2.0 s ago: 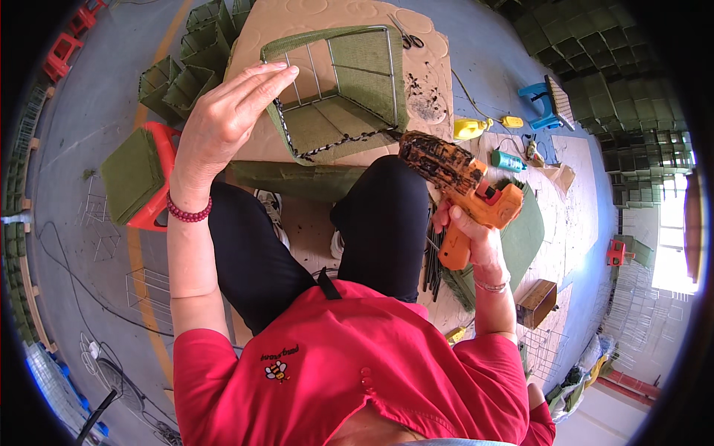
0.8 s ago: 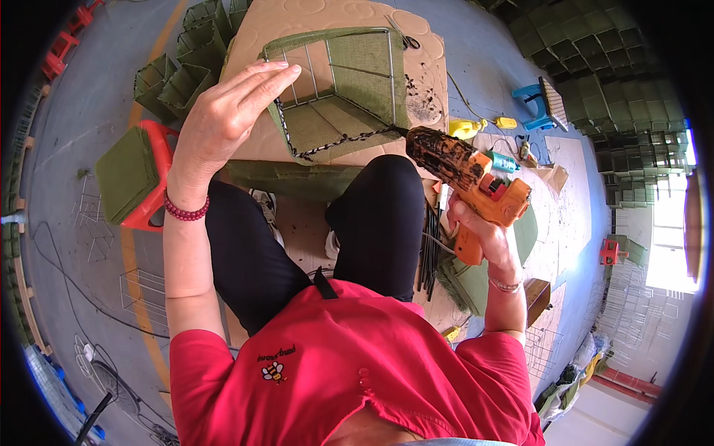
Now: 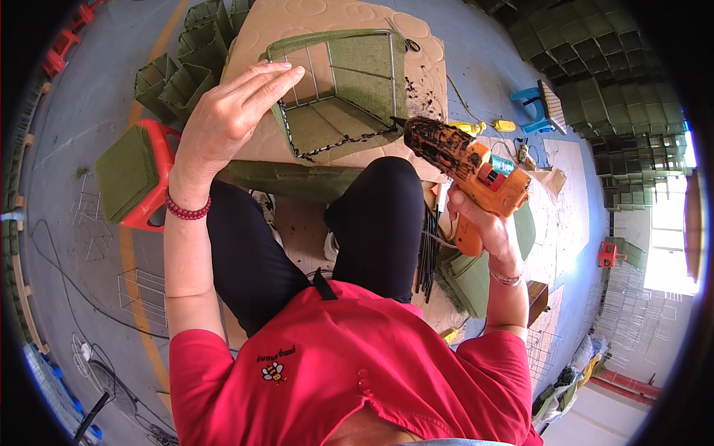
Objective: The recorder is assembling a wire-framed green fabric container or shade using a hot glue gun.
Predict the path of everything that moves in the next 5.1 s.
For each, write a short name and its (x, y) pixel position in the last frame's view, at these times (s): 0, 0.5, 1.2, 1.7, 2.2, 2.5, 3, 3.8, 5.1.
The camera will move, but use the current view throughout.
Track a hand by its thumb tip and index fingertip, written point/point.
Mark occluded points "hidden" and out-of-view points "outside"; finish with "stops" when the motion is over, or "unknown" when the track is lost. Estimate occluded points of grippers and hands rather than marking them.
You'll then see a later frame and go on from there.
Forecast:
orange hot glue gun: (471, 169) (475, 167) (474, 165) (477, 155) (477, 151) (479, 144) (480, 137) (479, 135) (442, 154)
right hand: (451, 194)/(452, 189) (456, 192)/(456, 186) (456, 189)/(456, 182) (458, 179)/(458, 173) (459, 176)/(460, 171) (459, 167)/(461, 162) (460, 159)/(462, 153) (458, 159)/(460, 152) (418, 184)/(432, 172)

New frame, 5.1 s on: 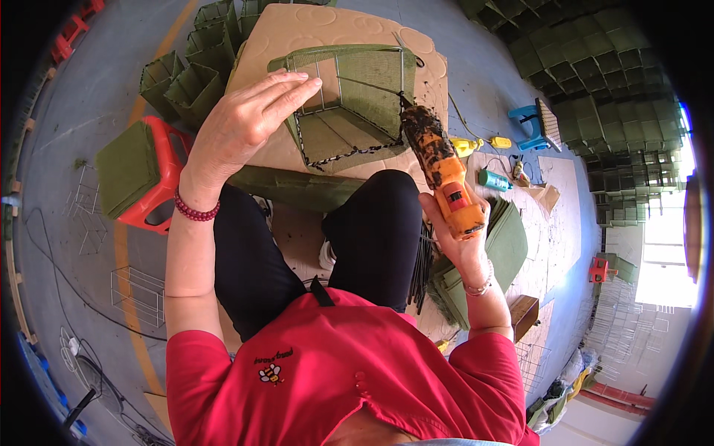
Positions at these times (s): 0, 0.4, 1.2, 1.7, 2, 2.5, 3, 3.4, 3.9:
orange hot glue gun: (444, 169) (445, 168) (438, 167) (456, 164) (456, 159) (460, 153) (459, 163) (460, 170) (458, 177)
right hand: (420, 197)/(434, 186) (419, 198)/(434, 179) (414, 196)/(428, 179) (424, 194)/(436, 186) (424, 190)/(436, 181) (427, 185)/(441, 169) (430, 194)/(442, 180) (428, 203)/(440, 187) (427, 212)/(439, 196)

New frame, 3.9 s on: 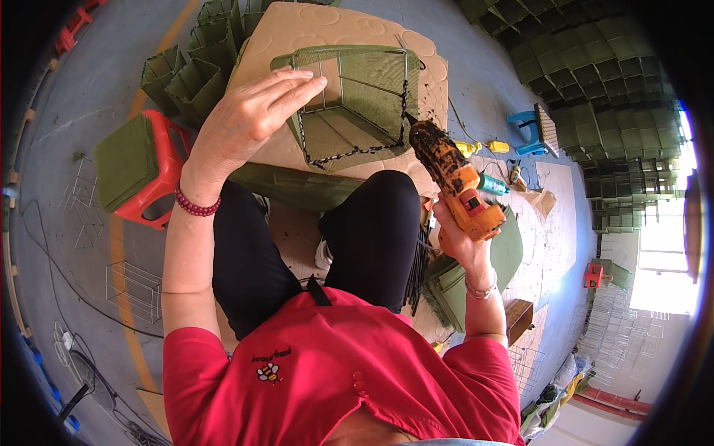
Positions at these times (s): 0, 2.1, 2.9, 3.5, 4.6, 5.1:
green fabric wire-framed basket: (350, 106) hidden (348, 107) (350, 107) (342, 84) (348, 79)
orange hot glue gun: (457, 178) (457, 195) (475, 196) (475, 193) (446, 151) (429, 148)
right hand: (426, 213)/(438, 197) (432, 223)/(439, 213) (456, 220)/(454, 208) (452, 219)/(455, 205) (458, 145)/(436, 140) (443, 141)/(421, 138)

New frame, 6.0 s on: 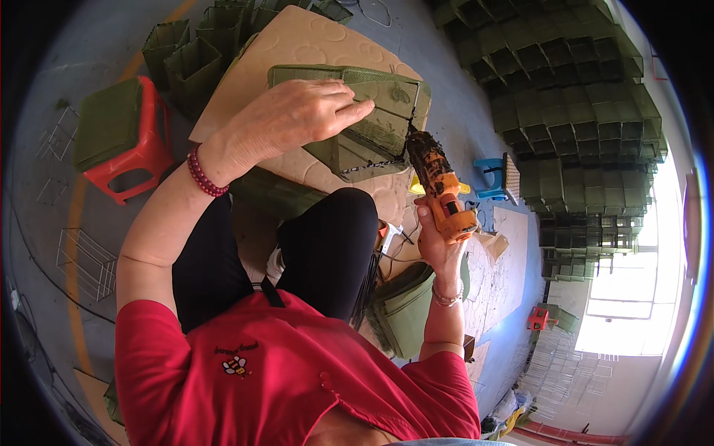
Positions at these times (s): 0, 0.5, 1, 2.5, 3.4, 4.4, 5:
green fabric wire-framed basket: (359, 120) (352, 119) (351, 119) (343, 118) (352, 100) stops
orange hot glue gun: (442, 187) (437, 182) (434, 182) (398, 184) (407, 185) stops
left hand: (329, 116)/(367, 104) (324, 118)/(363, 104) (322, 120)/(362, 106) (291, 101)/(331, 84) (288, 52)/(337, 39) (319, 202)/(337, 198) (301, 198)/(313, 191)
right hand: (415, 207)/(424, 201) (409, 202)/(419, 196) (407, 202)/(416, 198) (410, 189)/(395, 192) (358, 143)/(360, 140) (425, 222)/(416, 222) (433, 185)/(423, 188)

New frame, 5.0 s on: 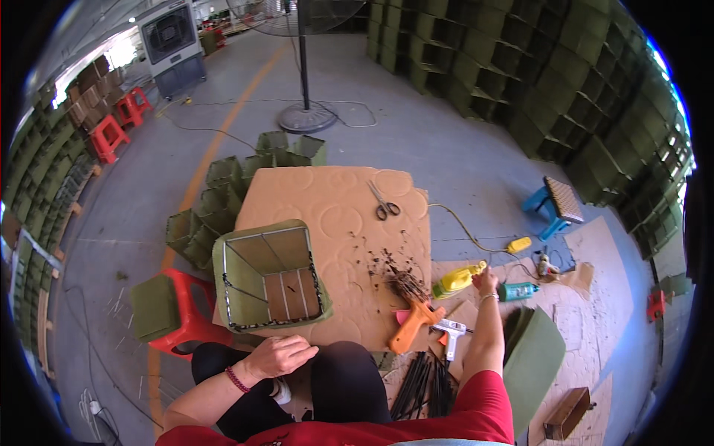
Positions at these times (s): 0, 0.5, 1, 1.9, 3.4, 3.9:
left hand: (305, 357)/(313, 350) (310, 350)/(316, 344) (318, 352)/(323, 346) (355, 443)/(352, 373) outside/(379, 406) (316, 383)/(317, 362)
right hand: (487, 263)/(479, 271) (488, 259)/(484, 269) (492, 260)/(492, 263) (375, 418)/(355, 342) (442, 422)/(421, 305) (320, 390)/(322, 379)

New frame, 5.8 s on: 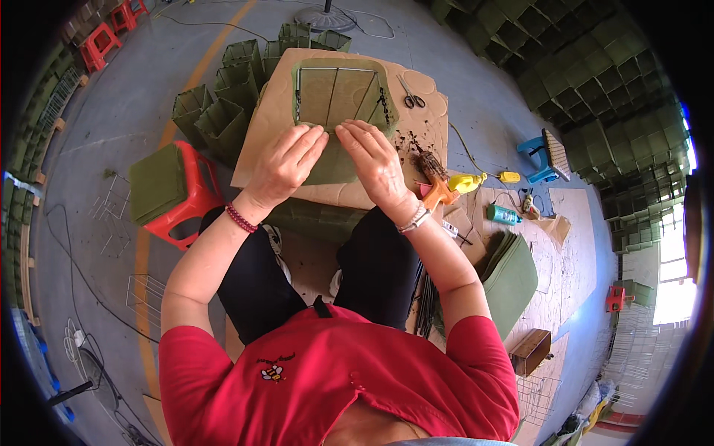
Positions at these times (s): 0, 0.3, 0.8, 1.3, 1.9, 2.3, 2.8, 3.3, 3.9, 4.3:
green fabric wire-framed basket: (340, 117) (341, 117) (340, 120) (341, 117) (354, 120) (354, 115) (356, 116) (356, 119) (355, 116) (343, 116)
left hand: (310, 152)/(324, 135) (317, 136)/(329, 125) (295, 146)/(312, 124) (316, 133)/(334, 116) (316, 173)/(328, 163) (338, 164)/(350, 154) (344, 154)/(356, 136) (335, 144)/(360, 111) (335, 145)/(359, 131) (362, 144)/(383, 125)
right hand: (354, 152)/(345, 124) (348, 148)/(340, 132) (355, 150)/(348, 126) (345, 144)/(341, 137) (383, 146)/(374, 127) (368, 148)/(366, 136) (371, 154)/(365, 141) (352, 164)/(357, 151) (353, 161)/(357, 155) (368, 154)/(378, 152)

